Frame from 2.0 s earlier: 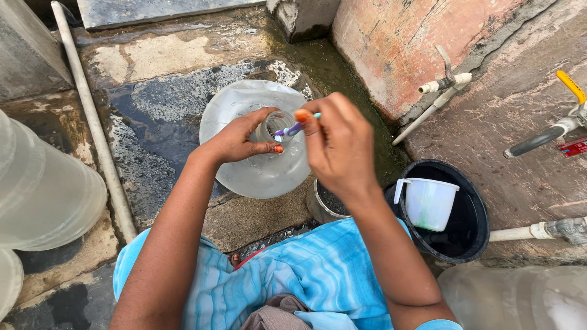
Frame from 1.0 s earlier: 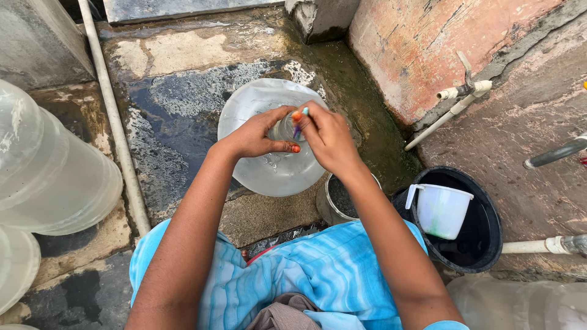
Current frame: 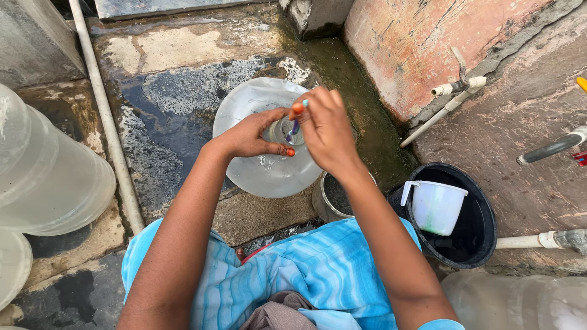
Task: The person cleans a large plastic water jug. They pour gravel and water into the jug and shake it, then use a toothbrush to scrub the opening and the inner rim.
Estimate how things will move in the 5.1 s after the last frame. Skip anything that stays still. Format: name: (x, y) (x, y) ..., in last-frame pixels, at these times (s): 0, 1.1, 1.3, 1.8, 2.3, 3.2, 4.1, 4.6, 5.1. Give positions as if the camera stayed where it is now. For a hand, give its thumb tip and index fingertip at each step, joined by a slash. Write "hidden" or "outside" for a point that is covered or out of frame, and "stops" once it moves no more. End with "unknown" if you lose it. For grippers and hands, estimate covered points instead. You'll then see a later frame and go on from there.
purple and teal toothbrush: (296, 124) (301, 133) (304, 130) (303, 136) (302, 125) (297, 139) (323, 129) (324, 128) (311, 134)
left hand: (290, 157)/(294, 115) (297, 165)/(305, 122) (298, 165)/(305, 121) (293, 168)/(303, 126) (303, 157)/(303, 112) (285, 166)/(298, 128) (283, 163)/(297, 121) (283, 161)/(296, 119) (280, 158)/(290, 116)
right hand: (299, 106)/(298, 116) (300, 118)/(302, 120) (310, 105)/(308, 117) (311, 108)/(309, 119) (313, 101)/(309, 113) (303, 121)/(302, 119) (341, 108)/(333, 117) (345, 109)/(337, 113) (327, 123)/(324, 119)

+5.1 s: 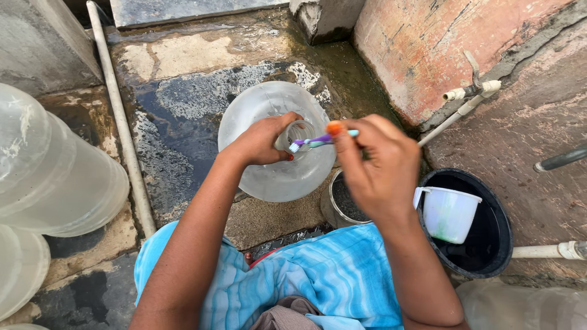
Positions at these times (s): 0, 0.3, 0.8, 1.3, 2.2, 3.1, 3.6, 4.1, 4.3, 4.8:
purple and teal toothbrush: (322, 140) (308, 136) (308, 138) (302, 139) (306, 140) (318, 147) (314, 133) (304, 131) (306, 137) (298, 142)
left hand: (290, 163)/(301, 121) (288, 162)/(299, 122) (289, 163)/(300, 122) (290, 164)/(301, 123) (290, 164)/(304, 124) (291, 164)/(305, 124) (291, 166)/(306, 125) (291, 165)/(303, 124) (290, 166)/(305, 127) (295, 168)/(306, 136)
right hand: (338, 129)/(335, 126) (316, 125)/(314, 123) (319, 124)/(315, 123) (307, 121)/(307, 123) (316, 128)/(315, 129) (331, 139)/(330, 140) (325, 114)/(322, 121) (318, 114)/(310, 121) (319, 112)/(313, 122) (303, 136)/(303, 132)

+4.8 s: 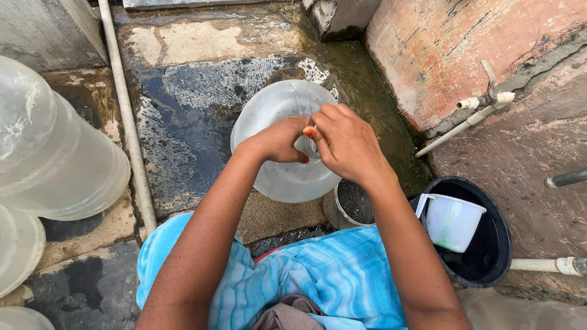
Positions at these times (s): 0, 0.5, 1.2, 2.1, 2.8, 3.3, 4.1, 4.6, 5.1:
purple and teal toothbrush: (312, 138) (323, 125) (322, 143) (339, 127) (353, 130) (360, 132) (319, 133) (325, 128) (336, 122)
left hand: (304, 164)/(317, 132) (310, 156)/(316, 114) (306, 167)/(316, 136) (305, 161)/(321, 124) (304, 161)/(319, 121) (304, 161)/(312, 122) (303, 161)/(309, 121) (304, 161)/(310, 120) (304, 158)/(310, 117)
right hand: (318, 132)/(318, 128) (350, 99)/(334, 112) (325, 125)/(328, 123) (364, 96)/(350, 113) (386, 98)/(370, 112) (396, 100)/(376, 116) (332, 107)/(326, 117) (342, 100)/(334, 110) (366, 92)/(351, 106)

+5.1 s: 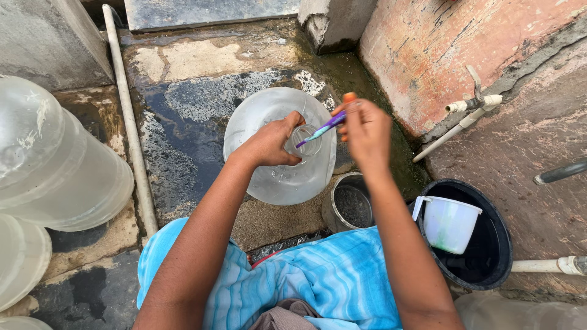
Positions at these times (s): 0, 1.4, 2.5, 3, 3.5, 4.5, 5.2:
purple and teal toothbrush: (325, 127) (308, 136) (317, 130) (308, 135) (313, 135) (336, 130) (319, 130)
left hand: (297, 164)/(301, 124) (299, 165)/(305, 126) (309, 156)/(308, 117) (302, 162)/(311, 121) (313, 161)/(312, 118) (299, 165)/(309, 124) (309, 164)/(305, 117)
right hand: (351, 98)/(338, 112) (320, 112)/(315, 122) (332, 106)/(326, 119) (323, 111)/(315, 119) (323, 109)/(319, 119) (363, 99)/(348, 117) (335, 101)/(328, 117)

